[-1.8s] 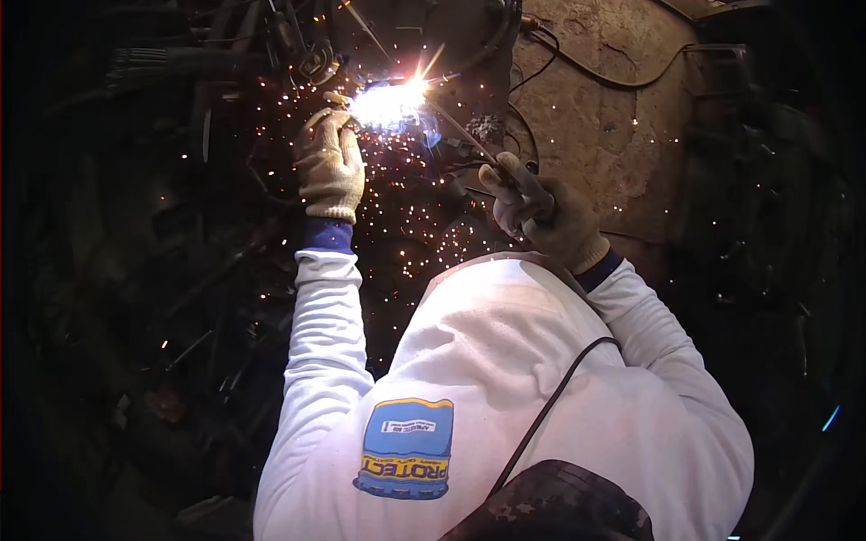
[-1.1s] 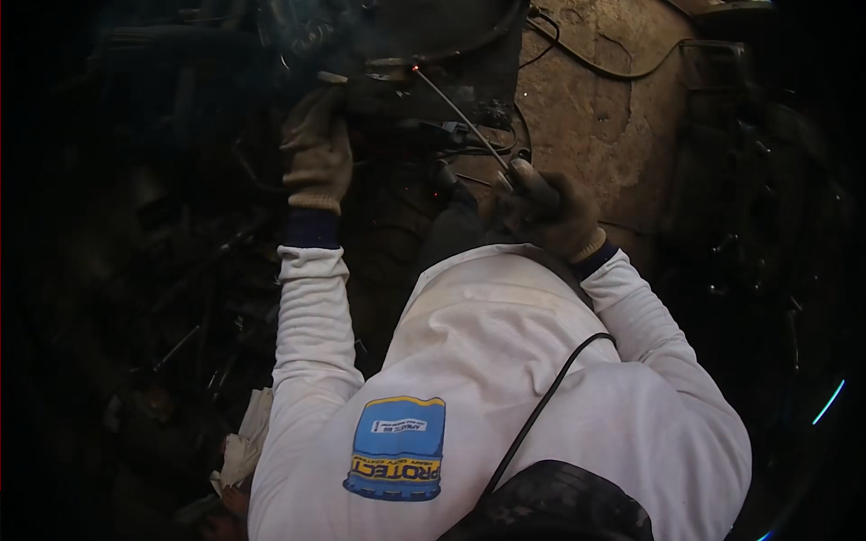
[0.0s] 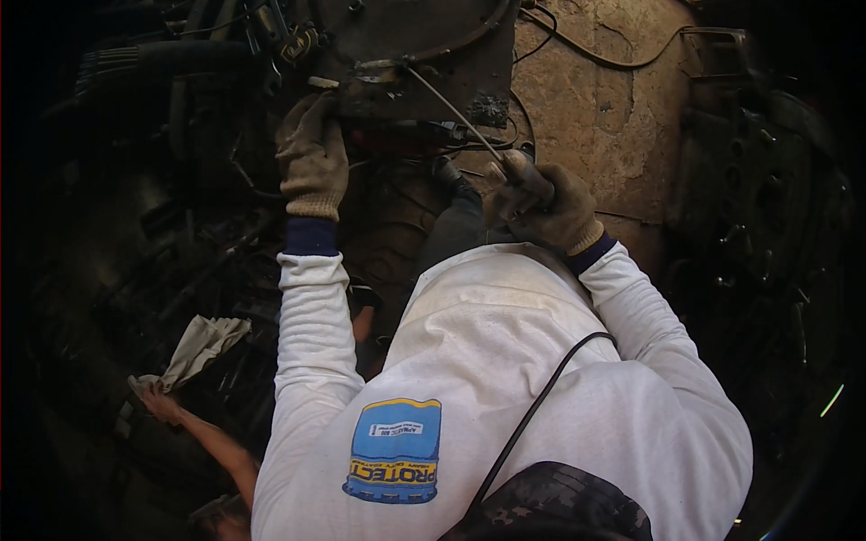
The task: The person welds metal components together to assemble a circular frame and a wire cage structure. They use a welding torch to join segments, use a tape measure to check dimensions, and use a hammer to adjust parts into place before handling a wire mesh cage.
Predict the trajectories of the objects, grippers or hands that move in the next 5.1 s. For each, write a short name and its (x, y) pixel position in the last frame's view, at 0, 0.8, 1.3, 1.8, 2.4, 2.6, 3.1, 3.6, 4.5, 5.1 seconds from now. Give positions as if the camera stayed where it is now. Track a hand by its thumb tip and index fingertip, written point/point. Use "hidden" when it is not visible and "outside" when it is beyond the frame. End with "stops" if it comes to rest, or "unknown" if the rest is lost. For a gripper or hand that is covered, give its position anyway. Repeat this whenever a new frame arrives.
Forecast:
left hand: (330, 120)/(329, 99) (328, 126)/(319, 110) (320, 125)/(322, 100) (321, 127)/(324, 101) (327, 129)/(324, 111) (323, 134)/(318, 114) (328, 122)/(327, 94) stops
right hand: (512, 210)/(525, 176) (520, 188)/(500, 165) (512, 214)/(525, 176) (506, 209)/(516, 170) (536, 174)/(490, 163) (570, 167)/(517, 162) (510, 203)/(509, 166) (513, 196)/(514, 164) (512, 209)/(521, 165) (507, 212)/(518, 164)

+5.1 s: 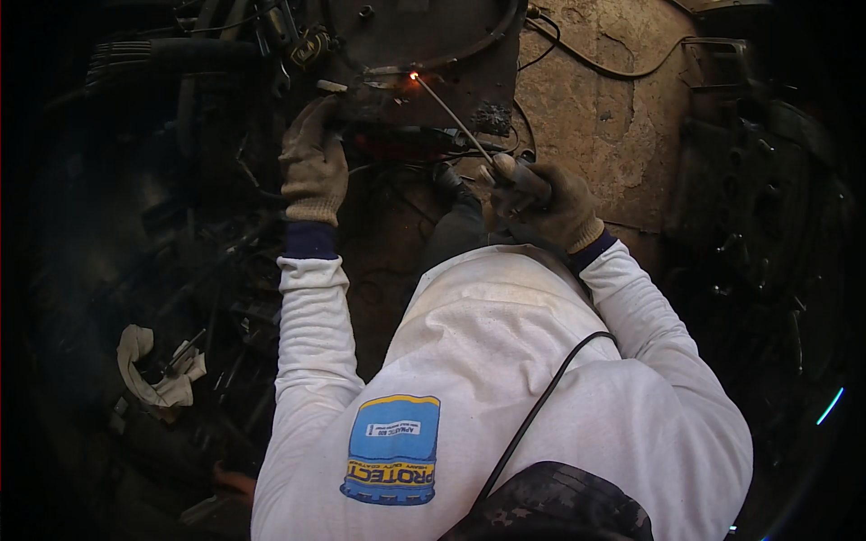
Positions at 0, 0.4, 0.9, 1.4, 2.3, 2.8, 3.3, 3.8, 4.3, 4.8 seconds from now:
welding electrode holder with rod: (520, 179) (517, 177) (534, 174) (581, 142) (558, 49) (554, 52) (553, 54) (548, 52) stops
left hand: (329, 128)/(333, 101) (331, 126)/(337, 102) (336, 133)/(333, 110) (334, 126)/(335, 102) (324, 148)/(298, 149) (322, 153)/(300, 150) (326, 153)/(301, 150) (327, 155)/(299, 151) (329, 154)/(305, 149) (333, 171)/(316, 166)
right hand: (504, 219)/(516, 172) (507, 203)/(502, 174) (555, 162)/(522, 152) (573, 198)/(585, 152) (593, 94)/(569, 73) (587, 96)/(564, 76) (586, 98)/(559, 72) (582, 94)/(559, 73) (584, 89)/(558, 73) (592, 87)/(555, 59)

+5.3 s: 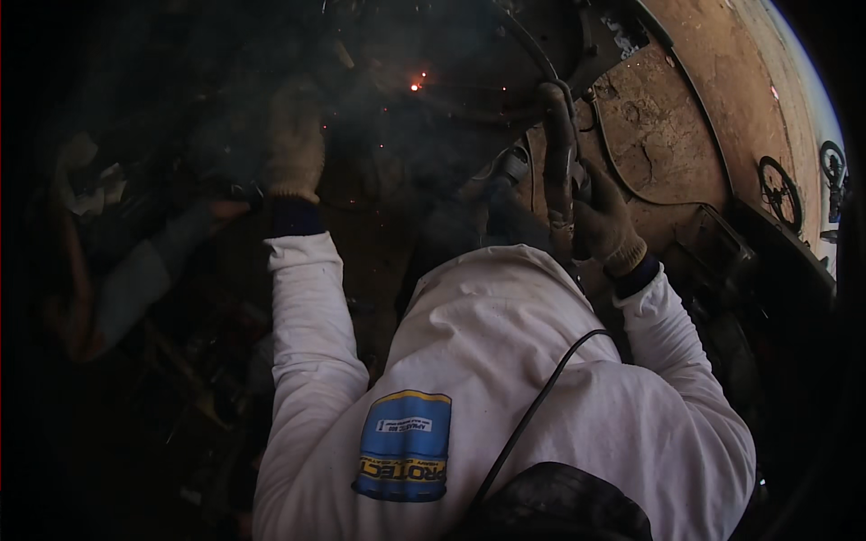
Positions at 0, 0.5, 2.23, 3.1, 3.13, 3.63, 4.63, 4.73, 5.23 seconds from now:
welding electrode holder with rod: (559, 146) (551, 142) (548, 143) (550, 147) (550, 148) (546, 148) (549, 147) (546, 148) (538, 144)
left hand: (318, 108)/(310, 87) (313, 124)/(303, 102) (316, 103)/(308, 84) (308, 100)/(296, 76) stops
right hand: (555, 202)/(552, 168) (551, 195)/(546, 171) (558, 198)/(552, 186) (549, 204)/(549, 172) (549, 205)/(549, 172) (545, 206)/(545, 177) (549, 202)/(546, 169) (547, 205)/(545, 173) (542, 206)/(540, 177)

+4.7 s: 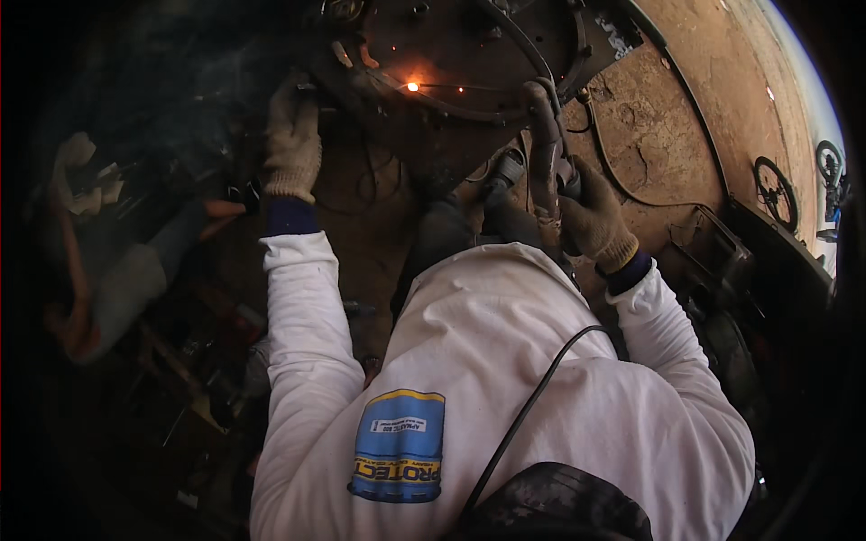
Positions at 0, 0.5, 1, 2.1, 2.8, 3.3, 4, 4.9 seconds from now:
welding electrode holder with rod: (545, 143) (537, 140) (544, 141) (452, 214) (430, 200) (434, 195) (419, 199) (430, 189)
left hand: (309, 97)/(297, 77) (312, 98)/(299, 77) (315, 102)/(303, 79) (329, 71)/(330, 55) stops
right hand: (546, 199)/(544, 169) (541, 200)/(539, 172) (545, 198)/(543, 170) (473, 246)/(483, 216) (442, 238)/(454, 211) (451, 230)/(464, 207) (434, 234)/(449, 210) (447, 228)/(460, 205)

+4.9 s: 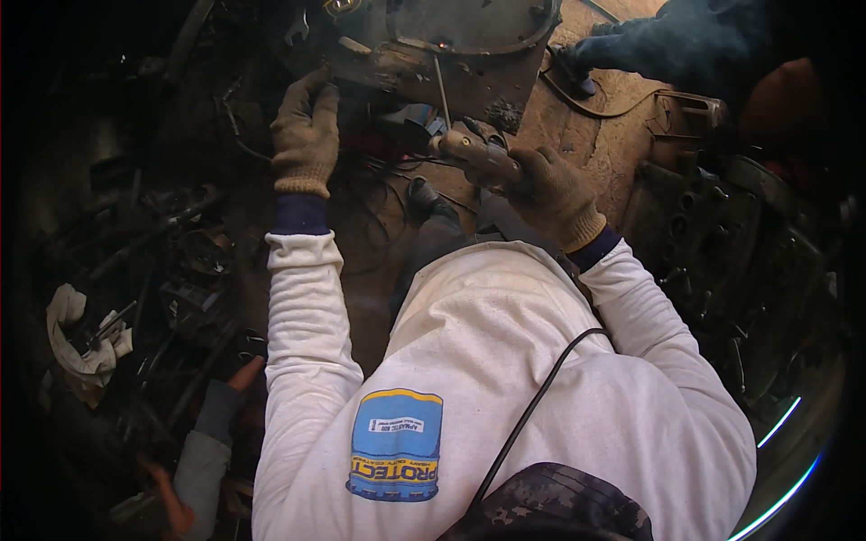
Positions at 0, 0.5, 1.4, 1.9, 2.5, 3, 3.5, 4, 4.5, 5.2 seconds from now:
welding electrode holder with rod: (478, 157) (482, 167) (570, 155) (620, 100) (632, 65) (633, 59) (639, 57) (649, 46) outside outside
left hand: (331, 89)/(325, 73) (332, 88)/(326, 74) (332, 86)/(324, 74) (361, 70)/(354, 75) (370, 61)/(352, 63) (353, 74)/(342, 69) (342, 95)/(334, 84) (351, 98)/(341, 86) (332, 105)/(318, 100) (304, 21)/(268, 25)
right hand: (511, 185)/(513, 155) (510, 187)/(512, 162) (566, 172)/(562, 142) (636, 106)/(618, 75) (620, 84)/(628, 68) (622, 84)/(628, 65) (611, 86)/(628, 62) (617, 74)/(636, 57) outside (615, 3)/outside

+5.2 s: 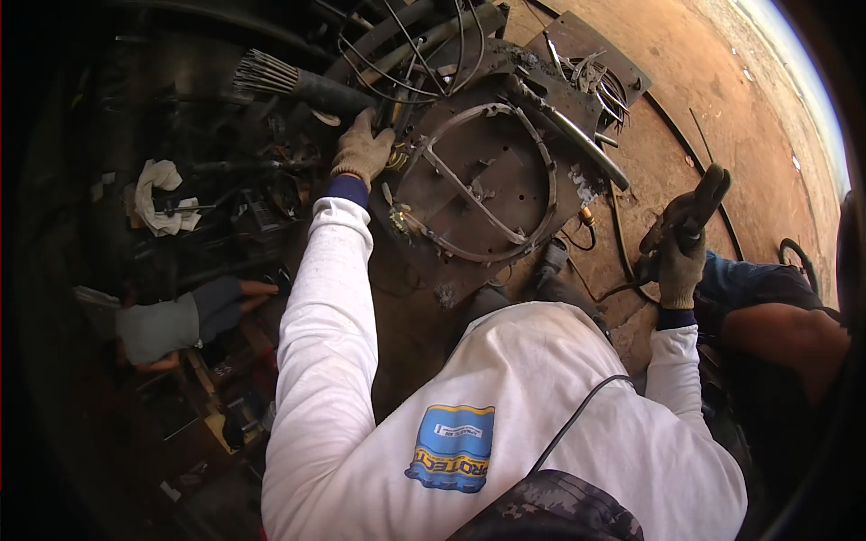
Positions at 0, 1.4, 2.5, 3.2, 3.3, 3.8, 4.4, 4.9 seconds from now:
welding electrode holder with rod: (690, 210) (684, 211) (684, 212) (671, 235) (672, 233) (665, 229) (669, 227) (652, 242)
small metal piece: hidden hidden hidden hidden hidden hidden (370, 170) (400, 222)
left hand: (388, 132)/(370, 115) (391, 128)/(380, 112) (445, 62)/(448, 50) (422, 48)/(416, 45) (427, 45)/(420, 42) (448, 42)/(440, 38) (357, 177)/(362, 161) (395, 220)/(399, 218)
right hand: (666, 229)/(675, 218) (659, 231)/(670, 219) (658, 234)/(672, 221) (646, 257)/(660, 238) (646, 257)/(660, 237) (644, 252)/(657, 232) (640, 248)/(653, 232) (620, 262)/(633, 246)

